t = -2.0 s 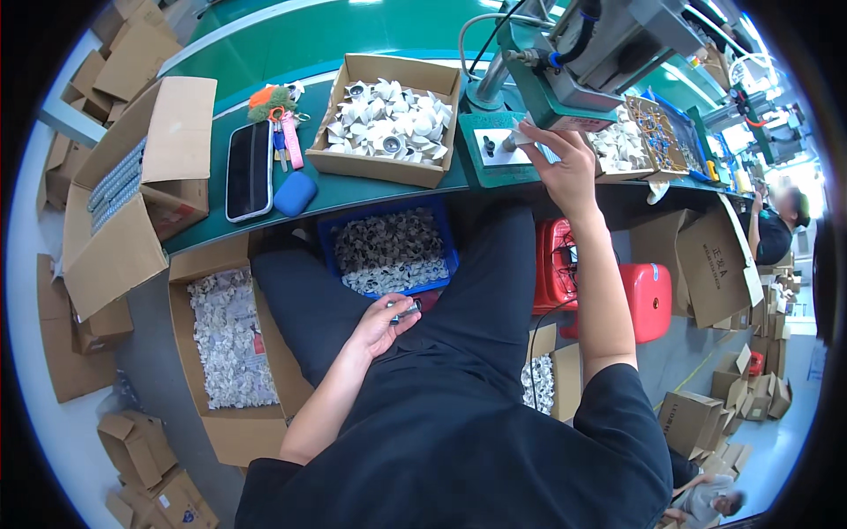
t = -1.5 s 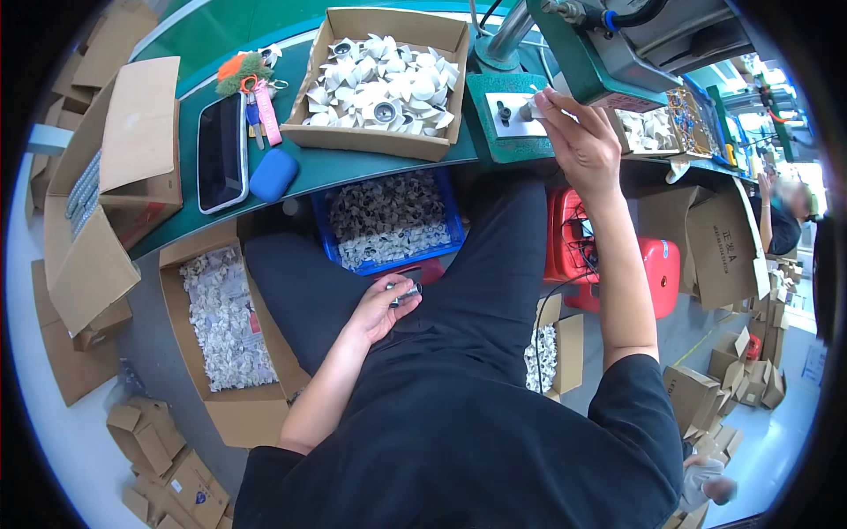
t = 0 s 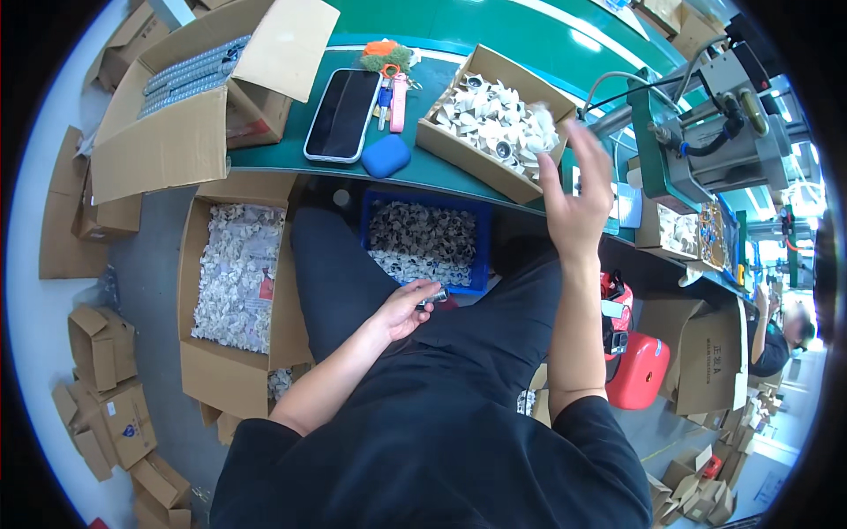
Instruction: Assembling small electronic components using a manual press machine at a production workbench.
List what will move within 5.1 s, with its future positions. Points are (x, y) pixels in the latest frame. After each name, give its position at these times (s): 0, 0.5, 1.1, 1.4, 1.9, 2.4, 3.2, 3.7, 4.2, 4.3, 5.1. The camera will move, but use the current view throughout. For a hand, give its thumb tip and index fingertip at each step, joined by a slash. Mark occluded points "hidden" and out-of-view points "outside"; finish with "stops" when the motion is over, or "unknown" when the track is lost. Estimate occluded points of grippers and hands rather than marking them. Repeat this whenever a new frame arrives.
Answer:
handful of small metal rings: (431, 299) (457, 284) (424, 318) (425, 315) (429, 316) (430, 315) (434, 317) (432, 311) (440, 281) (448, 281) (430, 306)
white plastic impeller: hidden hidden hidden hidden (673, 220) (606, 192) (601, 190) (608, 194) hidden hidden hidden
small metal ring: hidden (502, 269) (609, 189) (609, 189) (609, 189) hidden hidden hidden hidden hidden hidden
left hand: (436, 284)/(437, 284) (462, 273)/(462, 276) (432, 304)/(432, 308) (432, 301)/(431, 304) (436, 303)/(436, 305) (438, 302)/(438, 304) (442, 304)/(441, 307) (440, 299)/(439, 303) (443, 264)/(446, 269) (451, 261)/(455, 265) (436, 285)/(440, 293)
right hand: (557, 168)/(565, 145) (498, 279)/(505, 258) (621, 192)/(625, 193) (661, 220)/(665, 215) (677, 209)/(671, 203) (618, 182)/(611, 181) (635, 180)/(634, 177) (598, 200)/(614, 188) (506, 221)/(515, 199) (482, 271)/(483, 250) (601, 197)/(610, 192)

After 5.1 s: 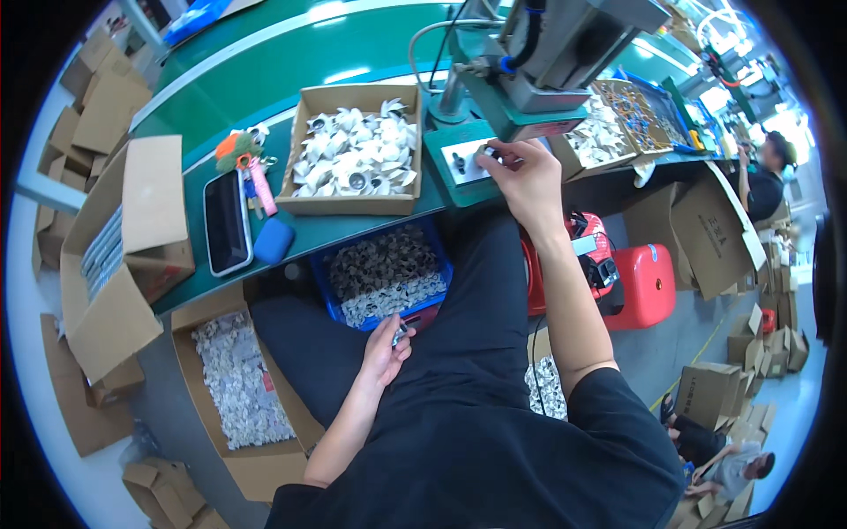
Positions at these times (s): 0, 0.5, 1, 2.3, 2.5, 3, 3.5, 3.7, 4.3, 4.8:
handful of small metal rings: (398, 336) (396, 329) (400, 326) (402, 330) (403, 327) (411, 320) (397, 328) (390, 327) (384, 327) (392, 330)
white plastic impeller: hidden hidden (582, 97) (498, 146) (495, 147) (511, 144) (492, 159) (396, 143) hidden hidden
small metal ring: hidden hidden hidden hidden hidden hidden hidden hidden (425, 249) (485, 140)
left hand: (394, 314)/(402, 320) (393, 311)/(398, 317) (396, 308)/(399, 313) (401, 310)/(405, 317) (402, 308)/(405, 315) (405, 305)/(408, 310) (393, 312)/(400, 313) (386, 313)/(394, 307) (380, 309)/(393, 301) (390, 315)/(402, 312)
right hand: (489, 158)/(499, 146) (532, 125)/(537, 116) (575, 106)/(589, 94) (495, 139)/(500, 141) (495, 140)/(504, 144) (525, 121)/(522, 109) (477, 173)/(493, 152) (409, 153)/(415, 129) (422, 268)/(420, 247) (492, 149)/(501, 137)

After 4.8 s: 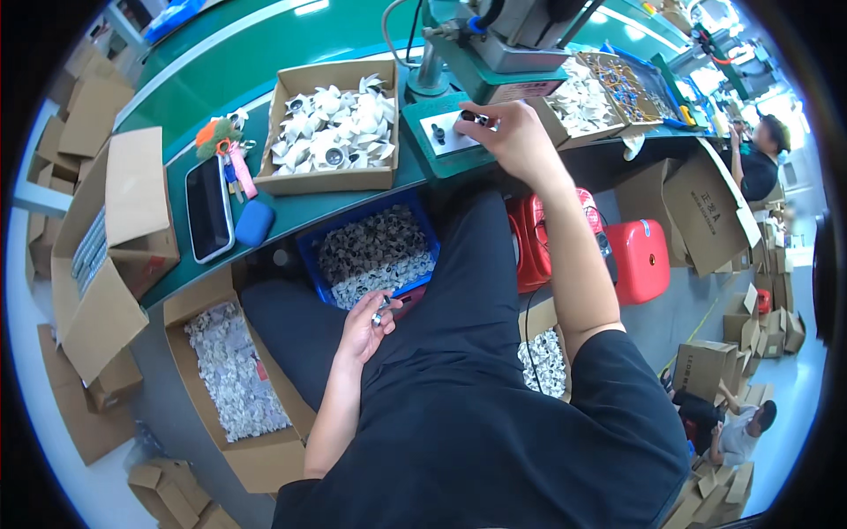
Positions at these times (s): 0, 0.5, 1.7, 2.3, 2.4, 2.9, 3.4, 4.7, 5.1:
handful of small metal rings: (380, 312) (380, 312) (386, 307) (378, 304) (376, 305) (374, 301) (380, 294) (380, 314) (381, 309)
white plastic impeller: hidden (576, 75) (481, 121) (476, 117) (471, 122) (363, 118) hidden hidden hidden
small metal ring: hidden hidden hidden hidden hidden hidden (376, 274) (470, 119) (470, 119)
left hand: (377, 296)/(389, 294) (378, 294)/(389, 295) (384, 291)/(395, 292) (371, 288)/(384, 292) (370, 289)/(383, 293) (363, 285)/(381, 288) (363, 259)/(386, 276) (375, 290)/(394, 300) (377, 287)/(394, 297)
right hand: (471, 122)/(481, 110) (560, 89)/(566, 80) (503, 108)/(498, 111) (471, 129)/(475, 110) (468, 131)/(476, 110) (380, 140)/(378, 113) (386, 279)/(380, 260) (539, 82)/(546, 72) (560, 89)/(566, 77)

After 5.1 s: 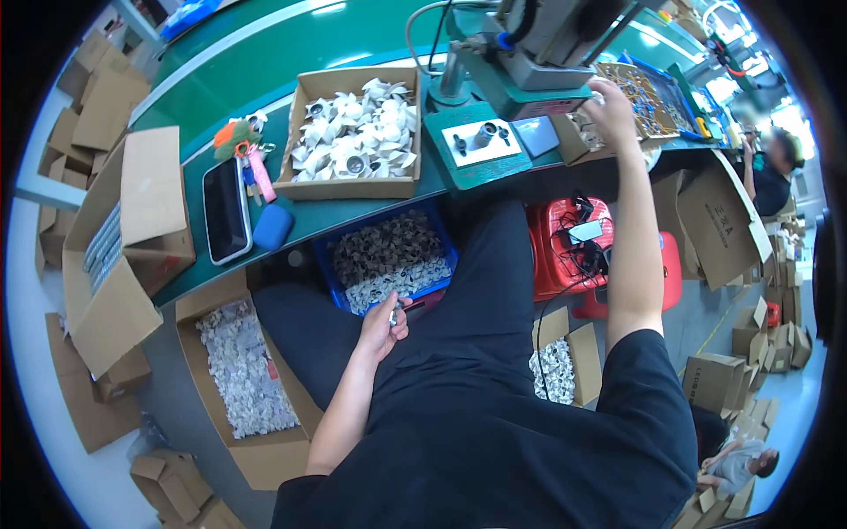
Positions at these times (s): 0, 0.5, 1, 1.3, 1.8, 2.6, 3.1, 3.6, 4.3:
white plastic impeller: (594, 97) (501, 129) (497, 128) (509, 128) (500, 131) hidden hidden hidden hidden
small metal ring: hidden hidden hidden hidden hidden hidden (511, 125) (490, 130) (488, 129)
left hand: (391, 292)/(408, 303) (391, 292)/(407, 302) (392, 290)/(409, 300) (394, 290)/(410, 300) (386, 289)/(403, 296) (371, 277)/(409, 284) (381, 279)/(408, 286) (373, 291)/(391, 298) (376, 284)/(391, 293)
right hand: (577, 99)/(582, 86) (511, 117)/(502, 119) (490, 122)/(500, 115) (534, 112)/(530, 109) (505, 138)/(507, 122) (401, 292)/(385, 271) (501, 139)/(500, 126) (490, 135)/(499, 124) (582, 115)/(582, 102)

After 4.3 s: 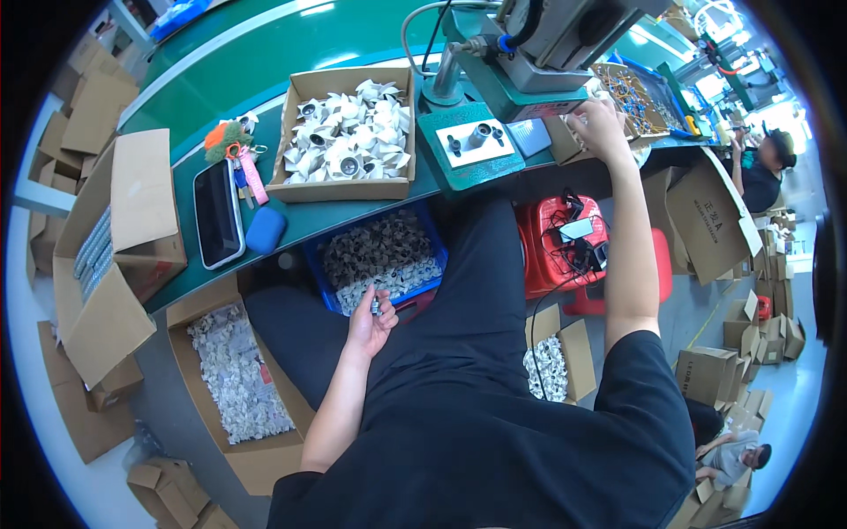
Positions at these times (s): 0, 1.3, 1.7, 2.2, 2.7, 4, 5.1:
handful of small metal rings: (376, 305) (379, 307) (379, 305) (377, 289) (367, 300) (397, 322) (405, 310)
white plastic impeller: hidden (488, 132) (497, 128) (493, 130) (370, 135) hidden hidden
left hand: (370, 285)/(385, 294) (375, 287)/(386, 295) (375, 286)/(385, 292) (363, 275)/(381, 268) (347, 288)/(370, 272) (388, 323)/(394, 309) (392, 310)/(398, 301)
right hand: (576, 116)/(577, 104) (505, 140)/(500, 126) (516, 108)/(512, 103) (496, 137)/(508, 115) (376, 170)/(366, 139) (524, 112)/(526, 103) (499, 146)/(500, 124)

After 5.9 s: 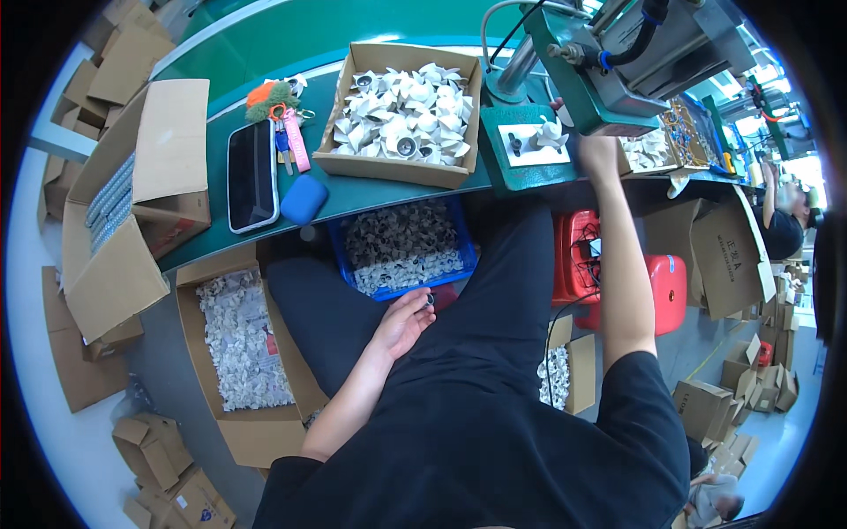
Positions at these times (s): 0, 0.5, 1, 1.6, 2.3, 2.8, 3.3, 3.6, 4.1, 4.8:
white plastic impeller: hidden hidden hidden hidden hidden hidden (618, 130) (544, 137) stops
small metal ring: hidden hidden hidden (548, 157) (543, 135) (543, 135) (543, 135) hidden hidden hidden
left hand: (421, 298)/(427, 291) (420, 295)/(425, 289) (417, 300)/(421, 294) (412, 288)/(422, 287) (429, 294)/(429, 299) (428, 288)/(428, 295) (429, 288)/(429, 295) (431, 290)/(432, 297) (432, 289)/(433, 295) (426, 281)/(430, 288)
right hand: (577, 122)/(575, 113) (545, 146)/(552, 129) (457, 179)/(461, 151) (535, 171)/(544, 156) (554, 134)/(565, 128) (620, 120)/(615, 105) (617, 123)/(613, 114) (556, 128)/(544, 124) (553, 126)/(543, 120) (553, 143)/(557, 133)

